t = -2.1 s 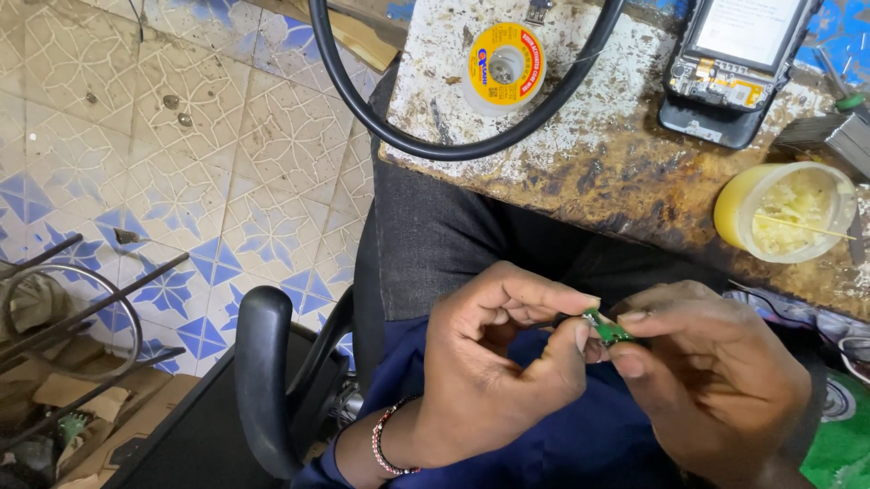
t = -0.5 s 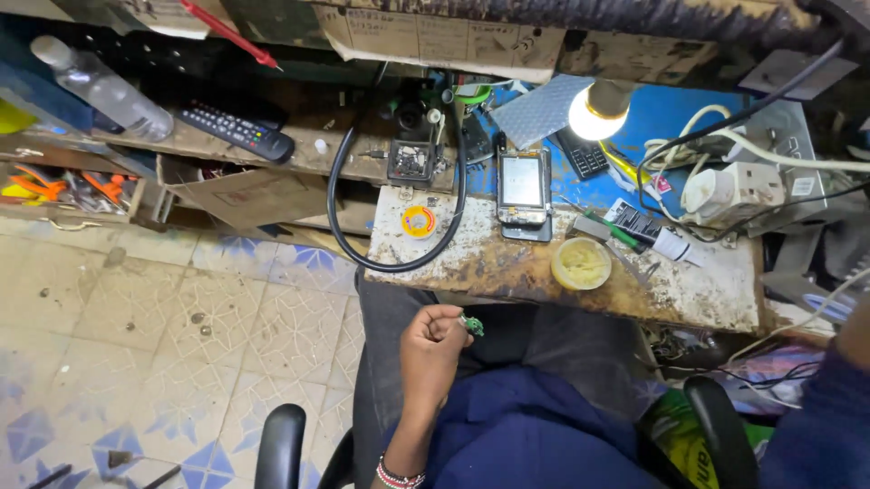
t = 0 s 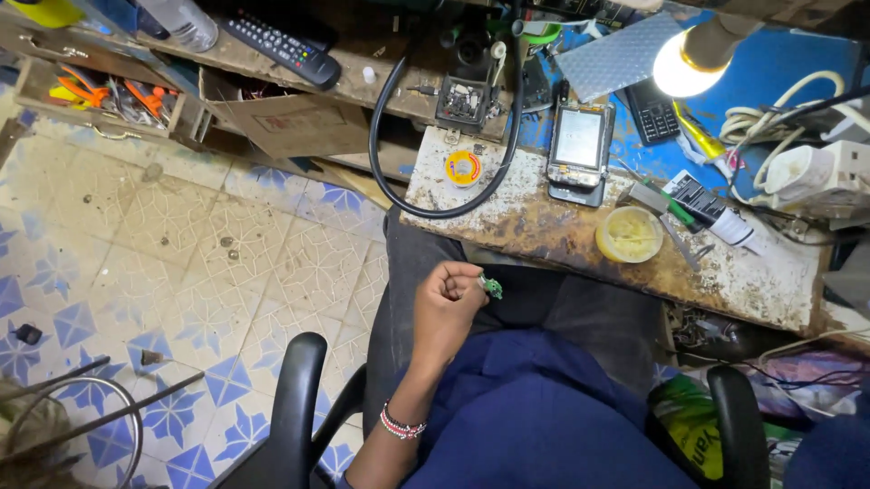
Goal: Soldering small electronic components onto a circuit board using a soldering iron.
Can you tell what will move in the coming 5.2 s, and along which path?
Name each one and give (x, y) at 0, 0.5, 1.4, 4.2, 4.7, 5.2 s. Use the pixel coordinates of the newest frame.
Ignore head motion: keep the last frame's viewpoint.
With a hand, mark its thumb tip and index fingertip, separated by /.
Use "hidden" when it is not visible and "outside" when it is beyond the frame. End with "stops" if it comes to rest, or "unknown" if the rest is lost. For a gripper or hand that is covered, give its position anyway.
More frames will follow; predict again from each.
soldering iron with black and clear handle: hidden (643, 182) (605, 171) (660, 370) (685, 383) (703, 377)

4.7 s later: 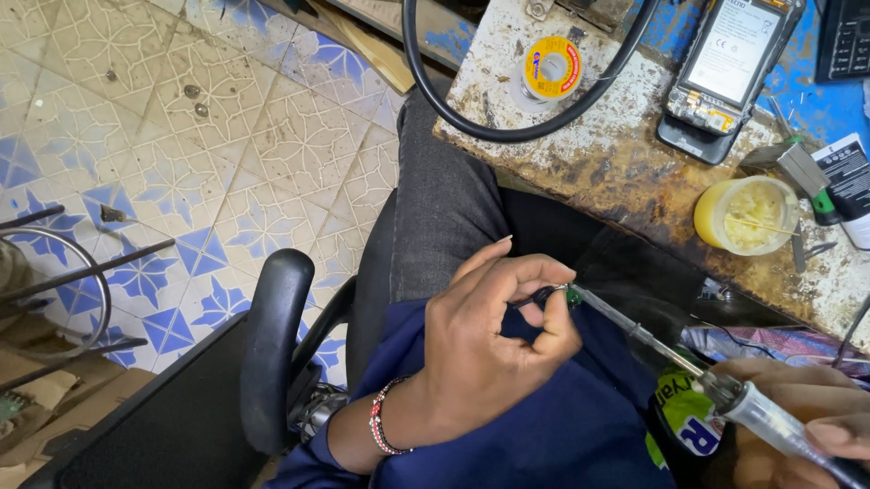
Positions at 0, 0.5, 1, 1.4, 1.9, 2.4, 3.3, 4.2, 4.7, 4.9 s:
small green circuit board with connector: (571, 295) (585, 311) (585, 276) (561, 257) (550, 244) (556, 237) (558, 241) (559, 243) (569, 254) (570, 257)
soldering iron with black and clear handle: (759, 412) (755, 386) (745, 366) (742, 300) (798, 133) (791, 116) (787, 114) (809, 157) (723, 386) (721, 381)
left hand: (543, 292)/(565, 274) (564, 300)/(574, 279) (560, 277)/(561, 266) (534, 257)/(539, 247) (525, 244)/(530, 235) (530, 246)/(532, 228) (531, 248)/(534, 233) (531, 253)/(533, 236) (541, 268)/(541, 243) (543, 272)/(539, 247)
right hand: (783, 384)/(753, 390) (780, 413)/(718, 351) (737, 384)/(708, 356) (764, 358)/(773, 313) (849, 136)/(819, 147) (844, 100)/(752, 151) (840, 98)/(748, 146) outside/(824, 172) (752, 429)/(751, 391) (755, 428)/(782, 395)

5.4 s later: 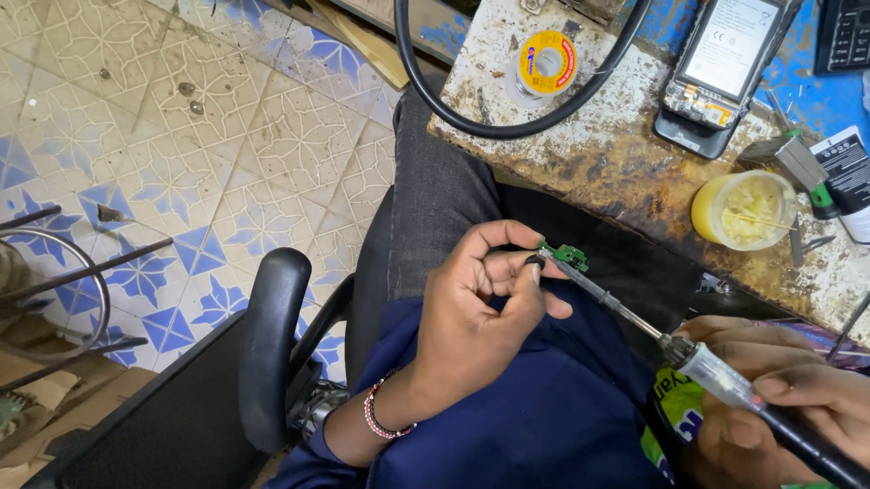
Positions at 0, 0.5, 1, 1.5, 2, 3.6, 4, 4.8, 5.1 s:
small green circuit board with connector: (568, 257) (568, 257) (569, 258) (572, 257) (573, 259) (579, 251) (637, 290) (649, 316) (648, 313)
soldering iron with black and clear handle: (714, 372) (714, 374) (720, 381) (719, 376) (725, 381) outside (791, 309) (775, 319) (768, 316)
left hand: (541, 271)/(539, 247) (544, 273)/(539, 245) (543, 274)/(541, 246) (545, 275)/(543, 246) (547, 275)/(544, 247) (570, 278)/(566, 250) (623, 324)/(620, 283) (629, 353)/(630, 317) (628, 347)/(628, 315)
right hand: (753, 421)/(771, 384) (745, 418)/(770, 385) (751, 418)/(775, 391) (748, 420)/(773, 384) (761, 423)/(776, 396) outside (720, 350)/(746, 323) (670, 348)/(742, 331) (668, 345)/(737, 328)

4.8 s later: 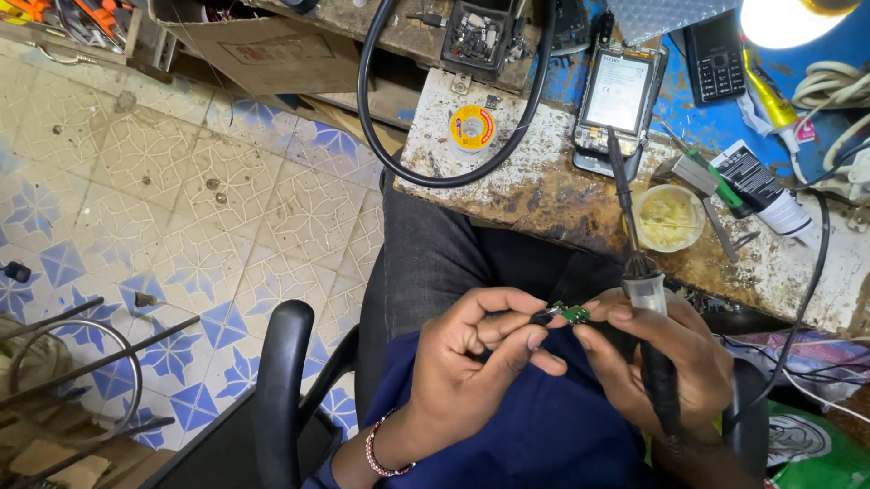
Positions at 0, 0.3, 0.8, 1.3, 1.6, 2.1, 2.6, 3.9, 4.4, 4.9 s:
small green circuit board with connector: (572, 314) (572, 312) (537, 224) (540, 209) stops
soldering iron with black and clear handle: (646, 296) (643, 295) (700, 271) (713, 302) (748, 277) (661, 193) (644, 191) stops
solder wire spool with yellow label: (472, 128) (472, 128) (472, 128) (472, 128) (447, 193) (474, 234) stops
left hand: (539, 337)/(539, 310) (537, 332)/(537, 308) (517, 227)/(513, 239) (483, 163)/(423, 112) (473, 204)/(472, 194) (500, 212)/(497, 202) stops
right hand: (583, 334)/(619, 308) (582, 332)/(617, 307) (640, 307)/(672, 283) (726, 344)/(721, 285) (782, 321)/(765, 316) (684, 187)/(686, 183) (666, 190)/(678, 173) (661, 189)/(673, 171) stops

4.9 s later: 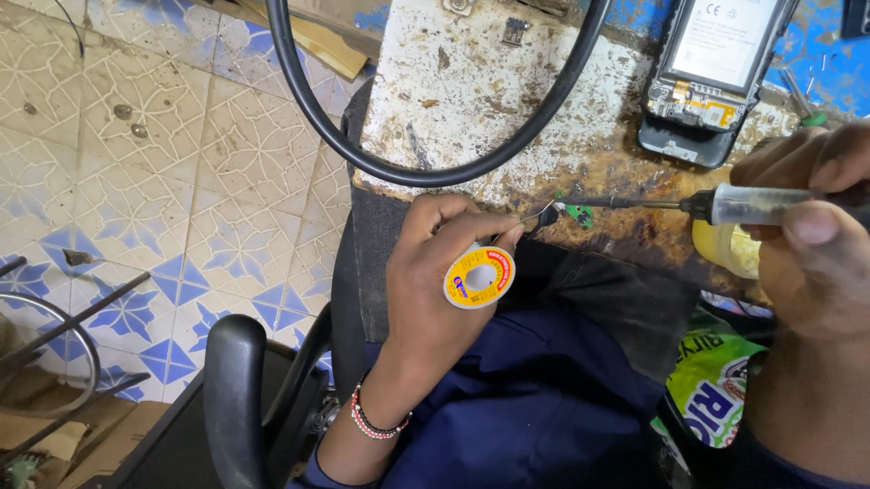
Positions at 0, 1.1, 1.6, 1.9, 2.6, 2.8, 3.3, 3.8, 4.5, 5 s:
soldering iron with black and clear handle: (744, 206) (745, 206) (749, 204) (779, 211) (745, 211) (745, 212) (754, 209) (764, 214) (735, 311) (717, 304)
solder wire spool with yellow label: (480, 277) (482, 278) (482, 278) (479, 278) (477, 278) (478, 279) (478, 277) (482, 275) (499, 276) (501, 277)
left hand: (517, 235)/(514, 218) (519, 237)/(516, 217) (519, 237)/(517, 218) (520, 234)/(514, 217) (518, 233)/(511, 222) (519, 232)/(511, 221) (518, 232)/(511, 222) (526, 231)/(521, 220) (540, 241)/(532, 235) (542, 240)/(533, 233)
right hand: (793, 214)/(810, 179) (795, 211)/(808, 180) (800, 215)/(814, 180) (824, 217)/(828, 235) (797, 216)/(803, 189) (793, 218)/(806, 187) (808, 220)/(819, 184) (811, 224)/(833, 201) (770, 328)/(807, 325) (743, 323)/(785, 316)

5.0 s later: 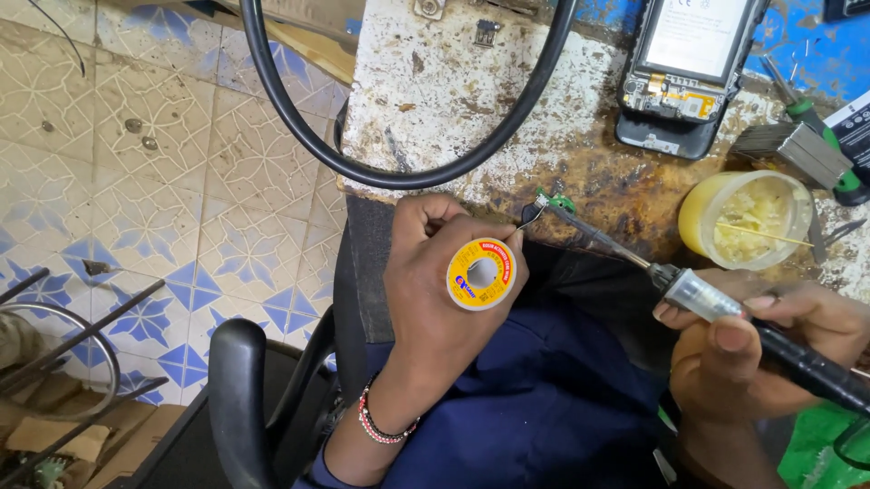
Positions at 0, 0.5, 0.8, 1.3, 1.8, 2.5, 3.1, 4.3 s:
small green circuit board with connector: (557, 204) (557, 204) (557, 204) (557, 204) (548, 229) (593, 306) (623, 390) (629, 412)
soldering iron with black and clear handle: (699, 296) (703, 301) (746, 322) (776, 347) (807, 365) (779, 358) (730, 405) (810, 423)
solder wire spool with yellow label: (481, 274) (480, 277) (437, 272) (438, 98) stops
left hand: (521, 237)/(510, 231) (520, 239)/(512, 235) (488, 227)/(474, 212) (532, 241)/(488, 173) (523, 247)/(510, 233) (569, 352)/(557, 337) (597, 460)/(578, 440) (596, 475)/(577, 451)
right hand: (723, 315)/(768, 307) (732, 313)/(772, 309) (790, 341)/(817, 323) (829, 377)/(864, 359) (864, 390)/outside (796, 395)/(743, 365) outside/(738, 426) (830, 434)/(707, 378)

